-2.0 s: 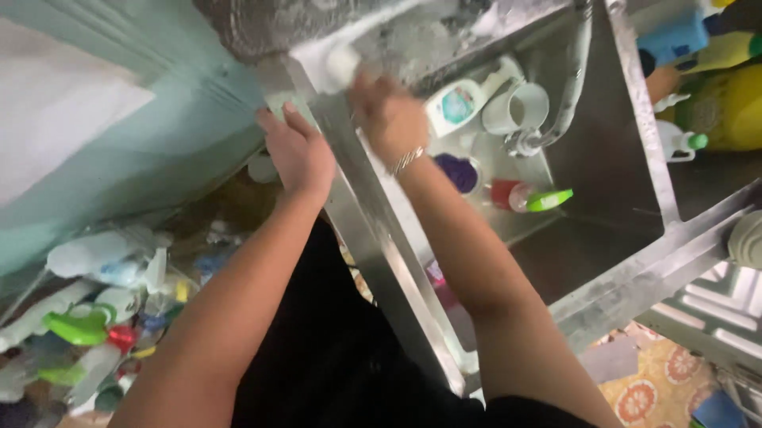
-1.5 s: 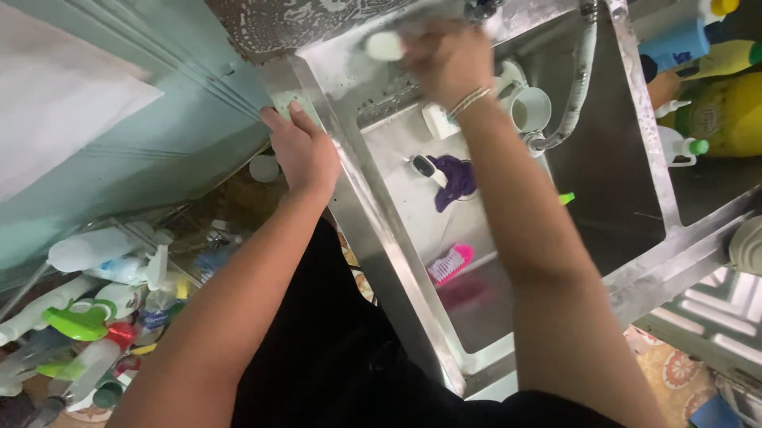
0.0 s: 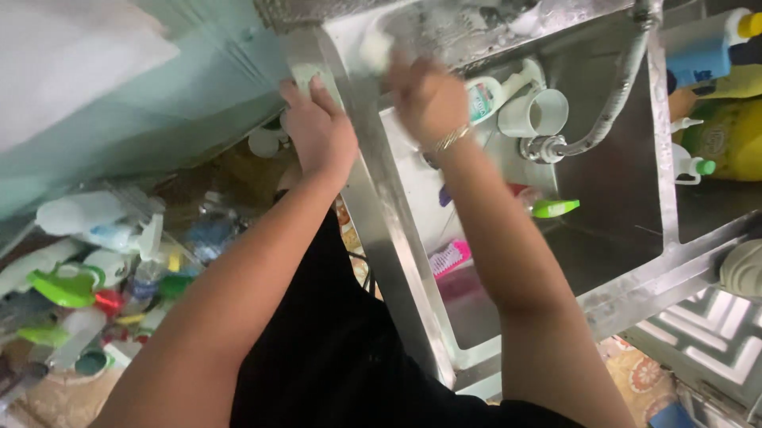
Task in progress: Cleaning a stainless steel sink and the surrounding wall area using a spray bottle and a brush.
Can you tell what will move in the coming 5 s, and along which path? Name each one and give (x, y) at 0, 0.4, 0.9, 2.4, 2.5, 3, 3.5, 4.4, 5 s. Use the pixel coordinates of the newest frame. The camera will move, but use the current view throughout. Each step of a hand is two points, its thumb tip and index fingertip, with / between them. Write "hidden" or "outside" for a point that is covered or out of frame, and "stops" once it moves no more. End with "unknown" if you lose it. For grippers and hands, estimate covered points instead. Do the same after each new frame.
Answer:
white scrub brush with orange grip: (381, 56) (394, 53) (409, 80) (473, 48) (451, 54) (408, 56) (435, 23) (413, 30) (425, 37)
left hand: (317, 82)/(302, 82) (314, 86)/(299, 89) (314, 86)/(294, 87) (319, 85)/(284, 81) (320, 83)/(282, 78) (317, 86)/(283, 82) (319, 87)/(288, 84) (318, 84)/(299, 85) (316, 83)/(295, 84)
right hand: (407, 77)/(402, 70) (409, 73)/(411, 63) (427, 90)/(427, 84) (456, 69)/(455, 67) (450, 75)/(455, 62) (425, 76)/(421, 70) (441, 35)/(444, 43) (432, 43)/(434, 31) (442, 41)/(445, 34)

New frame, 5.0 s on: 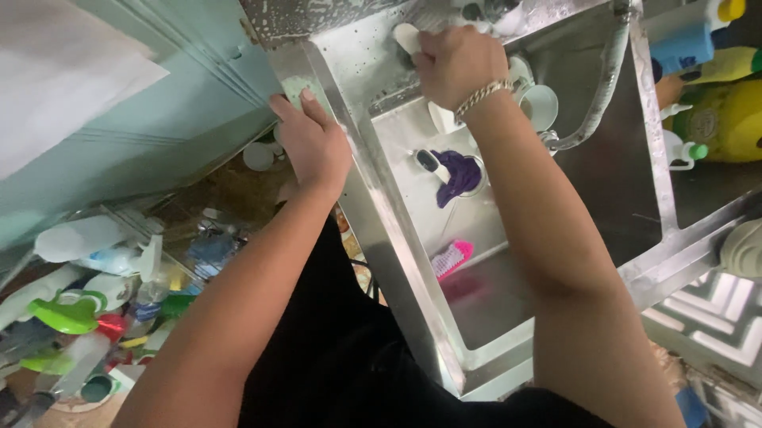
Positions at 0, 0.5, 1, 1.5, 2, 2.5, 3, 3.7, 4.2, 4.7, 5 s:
white scrub brush with orange grip: (413, 43) (418, 15) (423, 27) (419, 29) (419, 19) (426, 40) (416, 27) (481, 101) (472, 127) (465, 149) (461, 159)
right hand: (429, 46)/(432, 39) (431, 34)/(439, 29) (437, 45)/(438, 42) (437, 40)/(442, 32) (434, 39)/(439, 32) (438, 57)/(447, 49) (435, 42)/(441, 33) (479, 114)/(491, 100) (520, 35)/outside unknown

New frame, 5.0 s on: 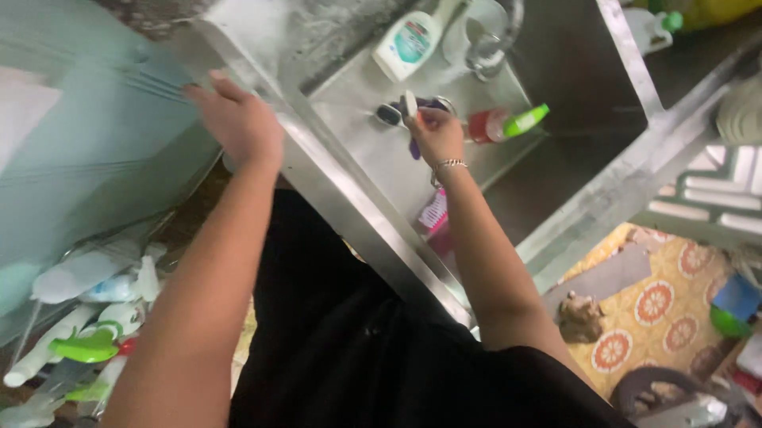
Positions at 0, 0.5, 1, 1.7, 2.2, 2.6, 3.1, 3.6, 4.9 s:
white scrub brush with orange grip: (411, 107) (443, 113) (409, 114) (335, 12) (291, 35) (315, 13) outside (308, 10) (357, 97)
left hand: (217, 73)/(197, 72) (204, 95)/(210, 85) (188, 72)/(165, 75) (204, 60)/(178, 68) (199, 55)/(171, 67) (201, 59)/(176, 69) (197, 59)/(172, 65) (197, 56)/(169, 65) (201, 58)/(175, 67)
right hand: (416, 107)/(422, 102) (458, 91)/(436, 87) (409, 124)/(415, 120) (337, 24)/(348, 13) (309, 36)/(315, 23) (316, 24)/(328, 16) (324, 5)/outside (314, 21)/(326, 6) (371, 80)/(381, 72)

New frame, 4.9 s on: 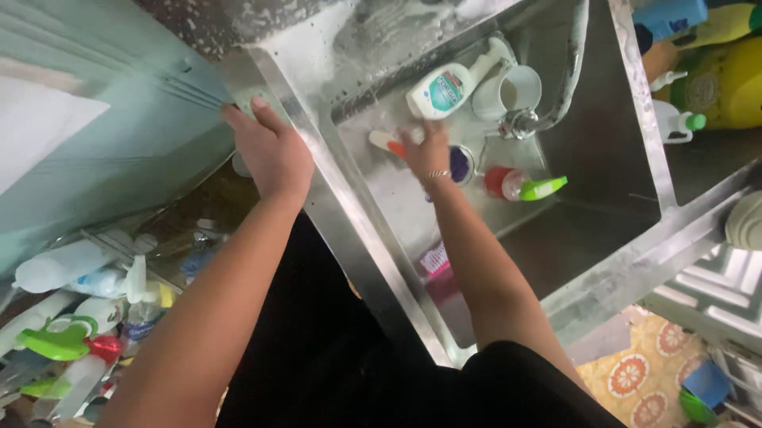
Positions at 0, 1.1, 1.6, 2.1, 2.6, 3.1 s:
white scrub brush with orange grip: (391, 144) (387, 167) (387, 167) (387, 167) (387, 167) hidden
white spray bottle with teal label: (448, 89) (428, 189) (401, 188) (402, 185) (399, 197) (365, 157)
left hand: (257, 102)/(228, 103) (251, 104)/(236, 106) (252, 106)/(239, 108) (251, 106)/(241, 110) (250, 105)/(246, 113) (250, 103)/(248, 111)
right hand: (406, 128)/(416, 121) (416, 180)/(441, 150) (387, 139)/(389, 118) (395, 119)/(396, 108) (389, 140)/(403, 123) (341, 131)/(363, 110)

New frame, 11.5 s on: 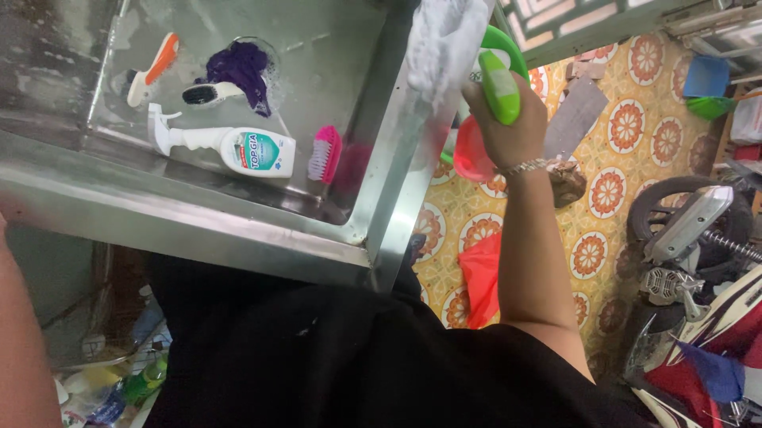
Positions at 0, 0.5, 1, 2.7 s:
white spray bottle with teal label: (238, 149) (238, 149) (238, 149) (586, 57)
red spray bottle with green trigger: (486, 125) (478, 211) (503, 155) (268, 43)
right hand: (465, 89)/(483, 81) (453, 180)/(464, 160) (523, 111)/(527, 87) (597, 34)/(605, 2)

